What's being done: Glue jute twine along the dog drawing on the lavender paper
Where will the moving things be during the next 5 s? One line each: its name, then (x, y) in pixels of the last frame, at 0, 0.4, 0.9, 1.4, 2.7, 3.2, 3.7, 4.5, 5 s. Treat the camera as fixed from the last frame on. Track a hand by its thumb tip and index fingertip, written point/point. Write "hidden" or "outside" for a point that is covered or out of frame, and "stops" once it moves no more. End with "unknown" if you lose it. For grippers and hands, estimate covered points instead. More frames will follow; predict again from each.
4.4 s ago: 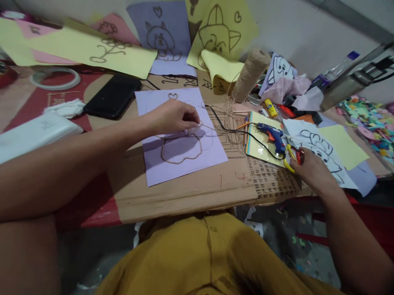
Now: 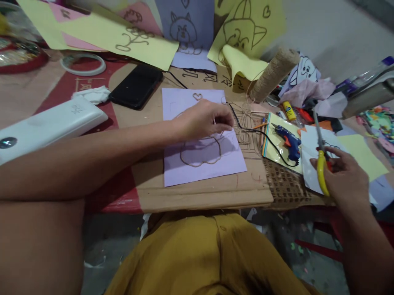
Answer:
scissors with yellow and red handles: (299, 151) (319, 152) (292, 138) stops
blue hot glue gun: (289, 138) (289, 138) (292, 133) (312, 126) (290, 87) (248, 115) (265, 96) (237, 120) (235, 122)
lavender paper with dog drawing: (201, 137) (199, 133) (201, 135) (201, 135) (202, 132) (197, 126) stops
strand of jute twine: (237, 129) (237, 150) (224, 135) stops
left hand: (230, 130)/(229, 131) (231, 161)/(233, 159) (204, 105)/(203, 108) (211, 123)/(209, 126) (228, 167)/(229, 169) (230, 176)/(224, 157) (229, 178)/(220, 156) stops

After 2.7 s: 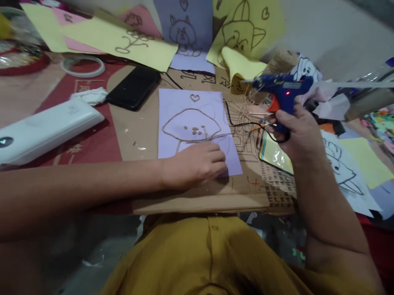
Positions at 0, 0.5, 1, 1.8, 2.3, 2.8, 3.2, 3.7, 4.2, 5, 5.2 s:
blue hot glue gun: (284, 89) (241, 116) (255, 97) (229, 120) (227, 122) (229, 120) (224, 124) (227, 119) (225, 121) stops
lavender paper with dog drawing: (196, 134) (192, 128) stops
left hand: (222, 170)/(223, 172) (225, 179)/(219, 159) (224, 181)/(215, 159) (223, 180)/(217, 157) stops
right hand: (271, 114)/(279, 107) (242, 131)/(237, 130) (254, 113)/(250, 112) (231, 133)/(230, 132) (230, 136)/(227, 133) (231, 136)/(231, 136) (228, 138)/(228, 138) (231, 135)/(231, 136) (229, 136)/(228, 136) (228, 136)/(226, 131) (228, 137)/(224, 128)

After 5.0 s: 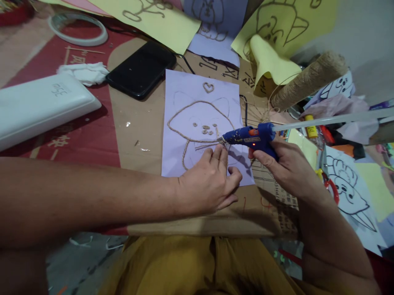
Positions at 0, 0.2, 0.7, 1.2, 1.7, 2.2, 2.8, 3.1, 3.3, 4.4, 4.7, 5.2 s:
blue hot glue gun: (253, 136) (252, 136) (253, 136) (252, 136) (253, 137) (253, 137) (257, 136) (253, 136) (258, 135) (253, 135) (262, 136) (252, 130)
right hand: (254, 153)/(248, 143) (252, 152)/(247, 139) (253, 153)/(247, 139) (252, 154)/(248, 141) (253, 154)/(249, 143) (254, 154)/(249, 142) (258, 153)/(251, 142) (253, 153)/(248, 143) (258, 153)/(253, 150) (251, 153)/(249, 147) (260, 154)/(256, 146) (251, 145)/(249, 142)

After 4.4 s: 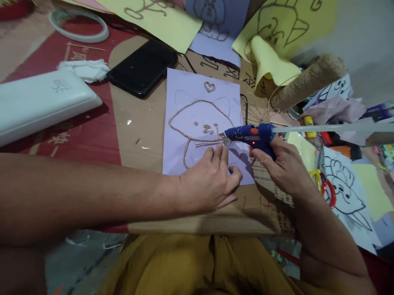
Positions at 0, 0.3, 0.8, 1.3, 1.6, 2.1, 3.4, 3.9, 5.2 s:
blue hot glue gun: (253, 135) (262, 135) (252, 130) (263, 134) (253, 132) (254, 140) (252, 136) (253, 142) (255, 134)
right hand: (251, 152)/(249, 146) (260, 154)/(256, 145) (252, 145)/(249, 141) (259, 153)/(257, 149) (251, 148)/(249, 142) (251, 157)/(248, 147) (249, 152)/(249, 143) (250, 158)/(248, 149) (254, 154)/(252, 150)

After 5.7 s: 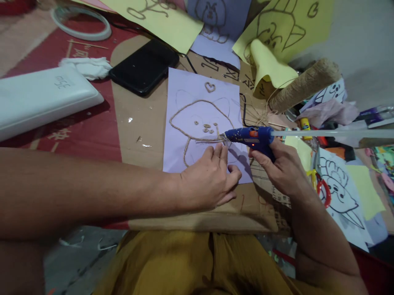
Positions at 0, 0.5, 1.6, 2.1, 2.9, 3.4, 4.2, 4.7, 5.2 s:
blue hot glue gun: (253, 137) (248, 130) (250, 130) (252, 138) (252, 135) (252, 137) (250, 128) (249, 128) (250, 124)
right hand: (250, 153)/(249, 141) (247, 145)/(247, 139) (247, 145)/(246, 137) (250, 154)/(248, 145) (249, 151)/(247, 142) (251, 154)/(246, 139) (249, 144)/(246, 136) (247, 143)/(245, 134) (247, 139)/(244, 137)

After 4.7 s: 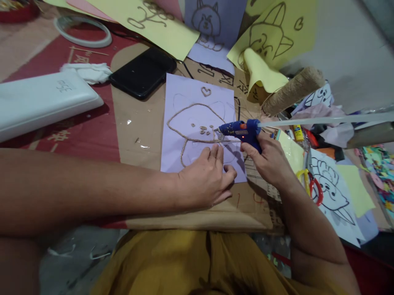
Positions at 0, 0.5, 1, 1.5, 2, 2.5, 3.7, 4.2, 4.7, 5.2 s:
blue hot glue gun: (243, 129) (244, 126) (279, 120) (309, 118) (319, 119) (310, 121) (295, 124) (309, 128) (289, 141) (292, 146)
strand of jute twine: (231, 142) (231, 142) (231, 142) (231, 142) (230, 139) (228, 139) (231, 127) (232, 129) stops
left hand: (230, 190)/(225, 167) (229, 189)/(224, 168) (229, 189)/(223, 168) (231, 173)/(221, 162) (219, 139)/(217, 137) (211, 140)/(209, 140) (222, 124)/(213, 124) (218, 133)/(215, 130) (221, 129)/(216, 130) (222, 124)/(217, 126)
right hand: (242, 144)/(240, 135) (242, 140)/(239, 139) (271, 135)/(266, 129) (293, 128)/(287, 127) (300, 126)/(292, 126) (293, 127)/(286, 125) (281, 128)/(280, 129) (297, 129)/(301, 132) (288, 139)/(287, 139) (221, 156)/(219, 147)

